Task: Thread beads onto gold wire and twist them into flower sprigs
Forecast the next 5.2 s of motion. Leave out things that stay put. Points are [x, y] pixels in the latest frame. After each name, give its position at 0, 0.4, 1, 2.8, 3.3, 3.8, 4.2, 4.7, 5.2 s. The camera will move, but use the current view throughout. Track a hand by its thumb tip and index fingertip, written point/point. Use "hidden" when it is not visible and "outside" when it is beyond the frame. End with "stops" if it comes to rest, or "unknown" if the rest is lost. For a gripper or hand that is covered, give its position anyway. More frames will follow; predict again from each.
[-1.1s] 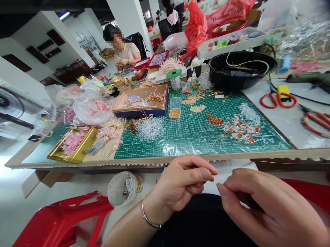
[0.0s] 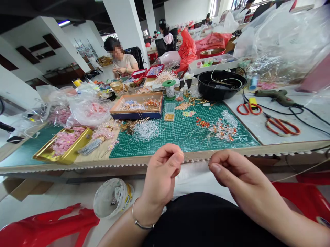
large scissors with red wrapped handles: [279, 125] [279, 125] [279, 125] [279, 119] [288, 149] [291, 170] [299, 169] [293, 174] [289, 143]
thin gold wire: [199, 161] [203, 156] [191, 152] [239, 137] [242, 136] [251, 143] [250, 144] [247, 144] [242, 133]
left hand: [185, 155]/[183, 157] [203, 156]/[199, 160] [167, 129]/[165, 133] [238, 136]/[231, 138] [241, 136]/[235, 138] [251, 146]/[246, 147] [248, 149]/[244, 151] [247, 148]/[243, 150] [248, 131]/[240, 137]
right hand: [209, 164]/[211, 173] [204, 159]/[206, 168] [210, 168]/[204, 169] [255, 133]/[252, 129] [276, 144]/[266, 136] [271, 168]/[254, 162] [273, 165]/[259, 157] [268, 175]/[263, 170] unknown

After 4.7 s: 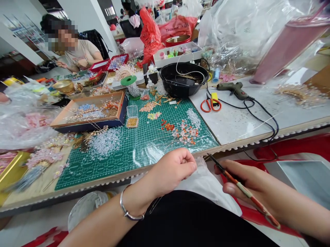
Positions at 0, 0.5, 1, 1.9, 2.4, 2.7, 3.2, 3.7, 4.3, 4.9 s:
large scissors with red wrapped handles: [240, 187] [239, 152] [237, 125] stops
thin gold wire: [199, 161] [191, 153] [198, 151] [209, 147] [191, 146] [186, 154] [183, 159] [186, 159] [186, 161] [186, 162]
orange bead: hidden hidden hidden hidden [187, 145] [177, 151] [177, 156] [180, 156] [180, 159] [184, 164]
left hand: [197, 167]/[194, 169] [195, 152]/[189, 157] [202, 151]/[193, 156] [162, 128]/[164, 132] [186, 142]/[180, 142] [179, 151]/[174, 150] [180, 158]/[173, 154] [182, 160]/[176, 155] [185, 162]/[176, 157] [185, 160]/[185, 162]

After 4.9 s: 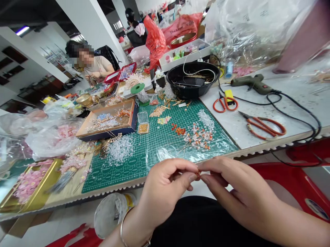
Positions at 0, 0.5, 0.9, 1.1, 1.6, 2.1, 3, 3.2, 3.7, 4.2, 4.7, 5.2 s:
thin gold wire: [200, 174] [226, 159] [235, 158] [227, 167] [221, 169] [228, 175] [183, 177] [178, 182] [184, 181] [182, 183] stops
orange bead: [199, 176] [235, 163] hidden hidden hidden hidden hidden hidden hidden hidden hidden hidden
left hand: [198, 172]/[199, 173] [222, 161]/[224, 165] [201, 110]/[205, 112] [200, 110]/[202, 113] [199, 115]/[197, 112] [174, 120]/[175, 124] [166, 169]/[165, 162] [168, 178]/[166, 173] [174, 181]/[171, 177] [172, 181]/[170, 177] [174, 185]/[169, 175] [175, 184]/[170, 181]
right hand: [205, 175]/[198, 176] [224, 163]/[224, 170] [236, 159]/[244, 171] [230, 168]/[238, 178] [222, 172]/[230, 179] [228, 175]/[237, 187] [183, 179]/[196, 193] [174, 186]/[192, 200] [181, 188]/[196, 195] [185, 188]/[191, 203] [186, 188]/[194, 203] [188, 187]/[193, 204]

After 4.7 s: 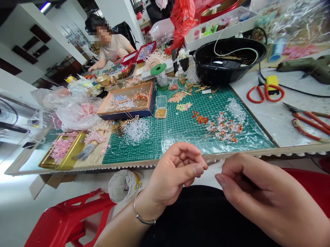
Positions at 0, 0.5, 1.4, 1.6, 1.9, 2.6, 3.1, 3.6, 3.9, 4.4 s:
thin gold wire: [213, 171] [212, 171] [206, 171] [202, 175] [209, 171] [210, 166] [212, 172] [212, 173] [211, 171] [206, 171]
orange bead: hidden hidden hidden hidden hidden hidden [235, 177] [236, 181] [229, 177] [226, 176]
left hand: [209, 169]/[200, 158] [209, 168]/[200, 164] [206, 172]/[204, 173] [202, 174]/[200, 178] [166, 132]/[169, 133] [205, 164]/[198, 161] [212, 172]/[204, 167] [214, 174]/[204, 167] [211, 175]/[212, 171] [195, 160]/[193, 165]
right hand: [220, 174]/[230, 191] [222, 174]/[229, 192] [209, 172]/[203, 175] [203, 175]/[204, 181] [213, 172]/[216, 183] [216, 168]/[224, 183] [218, 176]/[224, 191] [221, 176]/[222, 192] [212, 174]/[223, 190] [209, 174]/[214, 184]

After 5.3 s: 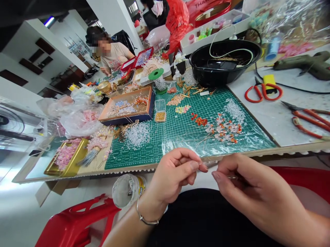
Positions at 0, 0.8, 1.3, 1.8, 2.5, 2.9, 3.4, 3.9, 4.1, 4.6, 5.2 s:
thin gold wire: [210, 170] [210, 178] [205, 183] [220, 178] [214, 184] [185, 180] [216, 153] [211, 166] [216, 170] [254, 180] [255, 169]
orange bead: hidden hidden hidden hidden [235, 179] [209, 165] [186, 154] [195, 151] hidden hidden hidden
left hand: [200, 162]/[196, 162] [209, 177]/[208, 177] [187, 180]/[184, 186] [187, 186]/[192, 178] [211, 179]/[206, 184] [176, 129]/[176, 134] [183, 156]/[180, 161] [198, 165]/[194, 170] [217, 180]/[215, 186] [221, 107]/[225, 111] [223, 105]/[228, 108]
right hand: [218, 173]/[223, 186] [213, 178]/[218, 192] [221, 190]/[229, 200] [234, 194]/[244, 207] [220, 181]/[222, 182] [181, 179]/[189, 189] unknown

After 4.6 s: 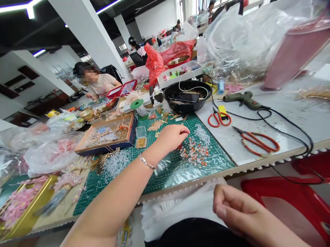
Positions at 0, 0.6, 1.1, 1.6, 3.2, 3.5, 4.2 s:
thin gold wire: [212, 208] [214, 195] [213, 196] [210, 196] [203, 207] [186, 215] [182, 207]
left hand: [187, 136]/[192, 138] [193, 130]/[197, 133] [195, 131]/[200, 134] [196, 131]/[199, 134] [166, 138]/[167, 142] [155, 154]/[158, 157] [155, 174]/[155, 172]
right hand: [215, 203]/[224, 218] [216, 190]/[225, 202] [214, 190]/[225, 201] [212, 191]/[221, 201] [200, 199]/[212, 214] [184, 210]/[198, 222] [177, 206]/[196, 221]

